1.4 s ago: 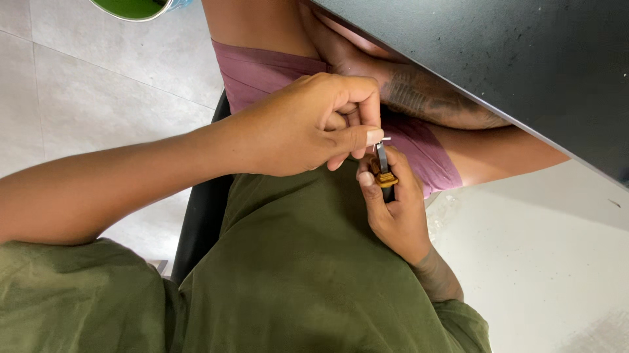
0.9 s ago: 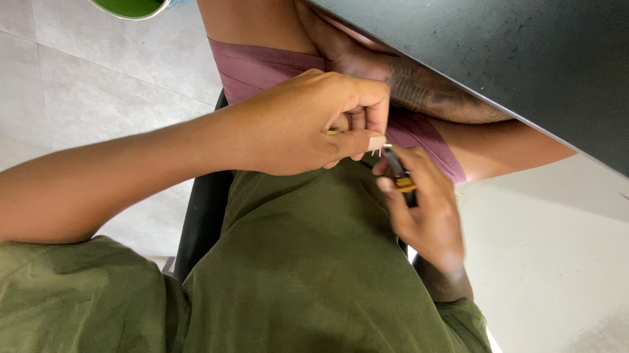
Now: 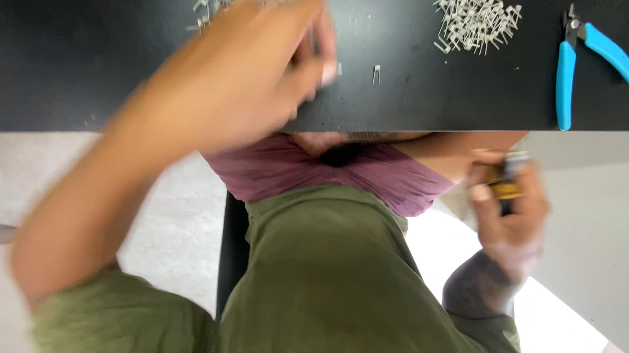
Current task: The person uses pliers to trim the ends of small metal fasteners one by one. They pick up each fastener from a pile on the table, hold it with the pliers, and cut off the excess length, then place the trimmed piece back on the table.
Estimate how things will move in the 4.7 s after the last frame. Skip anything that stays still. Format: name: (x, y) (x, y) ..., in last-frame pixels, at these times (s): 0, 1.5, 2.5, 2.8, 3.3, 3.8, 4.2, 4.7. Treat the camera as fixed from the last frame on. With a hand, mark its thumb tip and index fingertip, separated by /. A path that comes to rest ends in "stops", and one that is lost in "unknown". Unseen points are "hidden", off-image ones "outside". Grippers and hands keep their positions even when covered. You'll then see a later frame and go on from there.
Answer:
yellow and black pliers: (507, 188) (311, 69) (408, 189) (388, 191) (341, 196) (346, 201) (352, 208) (383, 264)
yellow-handled metal pin tool: hidden (322, 199) (324, 196) (297, 187) (283, 189) (278, 193) (285, 197) hidden
small two-pronged metal fastener: hidden hidden (361, 181) (323, 171) (305, 173) (307, 181) (319, 185) hidden
left hand: (324, 66)/(321, 67) (344, 205)/(347, 198) (344, 201)/(355, 176) (318, 187)/(317, 169) (299, 186)/(301, 177) (301, 178)/(294, 185) (312, 183)/(316, 200) (321, 296)/(331, 311)
right hand: (478, 183)/(481, 158) (328, 67)/(299, 49) (357, 188)/(392, 178) (371, 189)/(381, 174) (322, 198)/(322, 173) (327, 202)/(325, 189) (332, 206)/(331, 190) (377, 263)/(352, 249)

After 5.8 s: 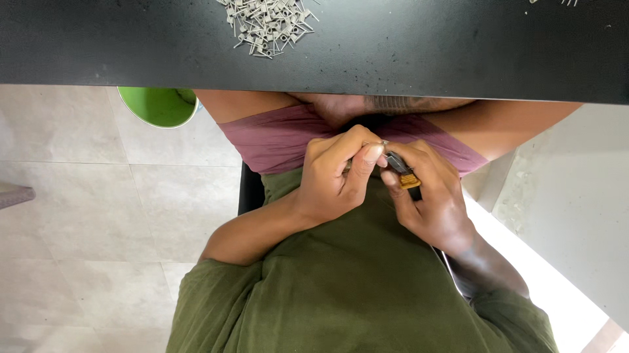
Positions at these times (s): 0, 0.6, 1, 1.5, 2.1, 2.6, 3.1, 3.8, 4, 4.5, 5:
yellow and black pliers: (408, 178) (416, 175) (422, 175) (419, 173) (425, 161) (417, 191) (380, 202) (384, 187) (384, 189) (387, 192) (403, 197)
yellow-handled metal pin tool: (348, 166) (343, 158) (357, 175) (361, 169) (371, 143) hidden hidden hidden hidden hidden hidden
small two-pronged metal fastener: (383, 147) (383, 143) (385, 154) (381, 147) (379, 132) (363, 179) (329, 187) (331, 200) (336, 202) (337, 203) (334, 207)
left hand: (376, 141)/(385, 160) (373, 137)/(378, 161) (375, 139)/(376, 182) (374, 137)/(377, 177) (367, 146)/(375, 131) (348, 174)/(357, 169) (315, 179)/(324, 179) (328, 183)/(330, 190) (332, 187)/(336, 190) (335, 189)/(340, 191) (332, 194)/(325, 193)
right hand: (385, 172)/(385, 145) (386, 167)/(383, 147) (400, 169)/(391, 157) (404, 158)/(388, 149) (420, 145)/(399, 135) (425, 153)/(390, 142) (385, 183)/(356, 153) (383, 157)/(354, 151) (385, 156)/(355, 152) (383, 169)/(354, 156) (388, 199)/(381, 152)

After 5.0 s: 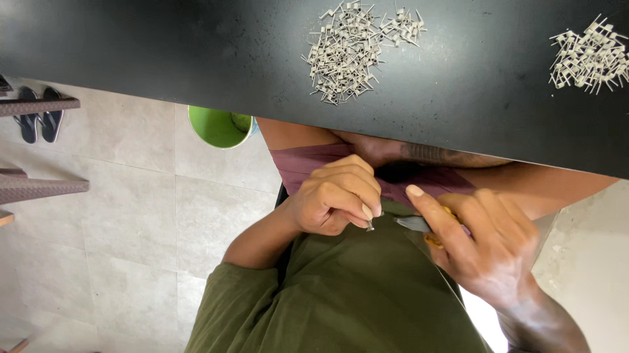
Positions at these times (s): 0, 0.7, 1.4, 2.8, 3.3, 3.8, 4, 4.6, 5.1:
yellow and black pliers: (430, 229) (410, 227) (402, 243) (396, 218) (395, 217) (390, 220) (393, 219) (478, 222) (611, 215)
yellow-handled metal pin tool: hidden hidden hidden (375, 182) (377, 180) (369, 184) (369, 184) (381, 168) (394, 150)
small two-pronged metal fastener: (371, 227) (373, 216) (360, 241) (359, 184) (361, 183) (351, 186) (351, 186) (425, 166) (489, 97)
left hand: (370, 216)/(365, 214) (370, 212)/(369, 211) (351, 235)/(354, 237) (376, 180)/(368, 189) (376, 178)/(365, 183) (367, 182)/(356, 185) (366, 183)/(355, 185) (430, 140)/(398, 156) (423, 150)/(423, 167)
right hand: (418, 229)/(415, 189) (411, 211)/(394, 191) (411, 217)/(383, 214) (377, 220)/(379, 198) (377, 217)/(380, 199) (372, 220)/(375, 198) (374, 219)/(377, 198) (455, 221)/(458, 189) (580, 197)/(591, 189)

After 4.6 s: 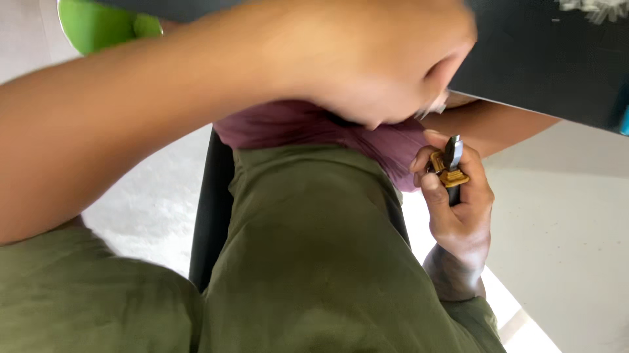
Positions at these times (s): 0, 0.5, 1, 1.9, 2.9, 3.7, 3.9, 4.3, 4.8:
yellow and black pliers: (451, 176) (578, 166) (559, 19) (520, 86) (478, 167) (384, 160) (385, 161) (386, 159) (396, 163)
yellow-handled metal pin tool: (357, 112) (382, 87) (351, 173) (368, 142) (381, 158) (334, 134) (334, 131) (340, 125) (341, 135)
small two-pronged metal fastener: (425, 111) (516, 14) hidden hidden hidden hidden hidden hidden hidden
small two-pronged metal fastener: hidden hidden hidden hidden (436, 152) (370, 120) (370, 120) (371, 116) (377, 125)
left hand: (418, 76)/(383, 96) (420, 88)/(415, 112) (378, 183)/(365, 192) (398, 148)/(427, 130) (410, 169)/(432, 145) (358, 135)/(361, 126) (361, 131)/(362, 120) (356, 124)/(361, 114) (363, 133)/(366, 125)
right hand: (429, 175)/(431, 138) (554, 148)/(565, 139) outside (458, 26)/(473, 30) (416, 157)/(480, 146) (366, 155)/(368, 133) (364, 156)/(367, 138) (367, 153)/(366, 132) (374, 153)/(373, 134)

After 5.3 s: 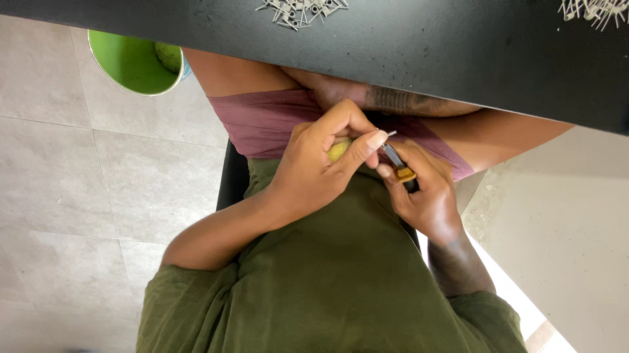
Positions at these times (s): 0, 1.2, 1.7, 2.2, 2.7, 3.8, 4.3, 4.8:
yellow and black pliers: (404, 172) (428, 241) (484, 192) (415, 179) (425, 177) (435, 165) (439, 175) (413, 201)
yellow-handled metal pin tool: (341, 149) (373, 270) (366, 213) (360, 159) (392, 145) (384, 157) (392, 148) hidden
small two-pronged metal fastener: (384, 140) (381, 268) (391, 205) (401, 143) (401, 143) (403, 127) (401, 148) (364, 183)
left hand: (380, 136)/(369, 147) (387, 264)/(355, 286) (409, 192)/(425, 203) (395, 134)/(397, 154) (389, 135)/(387, 166) (389, 139)/(397, 125) (388, 150)/(386, 143) (347, 175)/(360, 171)
right hand: (381, 164)/(382, 149) (429, 215)/(402, 215) (440, 180)/(443, 169) (394, 166)/(395, 138) (400, 165)/(396, 148) (417, 148)/(413, 140) (415, 160)/(423, 139) (426, 168)/(394, 143)

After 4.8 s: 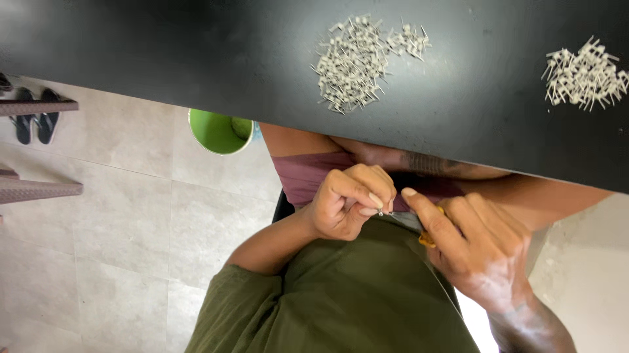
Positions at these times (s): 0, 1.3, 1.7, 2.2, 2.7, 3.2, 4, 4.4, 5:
yellow and black pliers: (425, 233) (416, 226) (426, 232) (409, 231) (406, 235) (396, 249) (472, 260) (396, 227) (391, 224)
yellow-handled metal pin tool: hidden hidden hidden hidden hidden hidden (343, 203) (374, 190) (370, 194)
small two-pronged metal fastener: (382, 214) (373, 228) (373, 228) (374, 220) (370, 221) (350, 254) (372, 196) (371, 194) (367, 198)
left hand: (370, 208)/(379, 204) (373, 216)/(376, 220) (370, 218)/(369, 215) (372, 211)/(368, 212) (364, 213)/(365, 216) (348, 243)/(350, 246) (373, 190)/(368, 199) (375, 186)/(367, 197) (369, 191)/(360, 196)
right hand: (433, 207)/(408, 188) (411, 212)/(393, 190) (417, 241)/(409, 190) (417, 214)/(395, 194) (412, 214)/(391, 198) (402, 220)/(379, 220) (449, 250)/(448, 226) (379, 227)/(379, 206) (373, 225)/(374, 210)

